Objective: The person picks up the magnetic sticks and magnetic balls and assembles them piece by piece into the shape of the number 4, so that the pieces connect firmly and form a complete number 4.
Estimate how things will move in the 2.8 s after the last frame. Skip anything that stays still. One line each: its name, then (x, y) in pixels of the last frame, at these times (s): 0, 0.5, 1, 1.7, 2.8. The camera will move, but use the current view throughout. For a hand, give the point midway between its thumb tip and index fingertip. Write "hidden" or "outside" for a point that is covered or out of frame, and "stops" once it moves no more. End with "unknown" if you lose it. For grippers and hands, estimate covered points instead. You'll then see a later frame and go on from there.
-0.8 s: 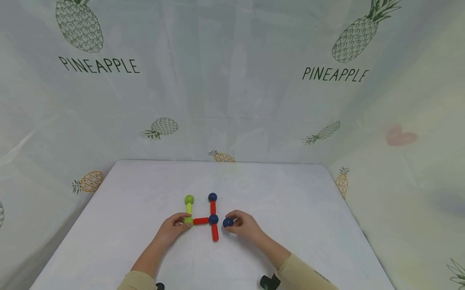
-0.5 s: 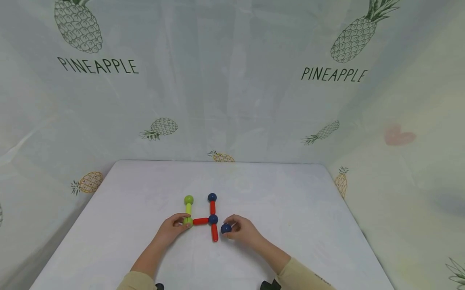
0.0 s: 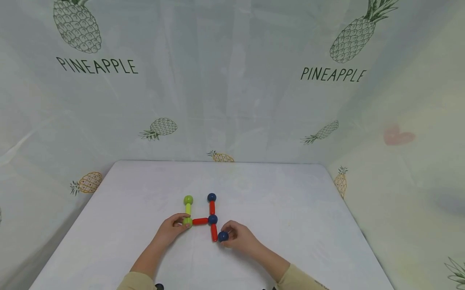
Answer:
dark blue magnetic ball: (223, 237) (222, 242) (219, 247) (217, 246) (215, 246)
right hand: (222, 243) (221, 249) (218, 253) (215, 253) (213, 253)

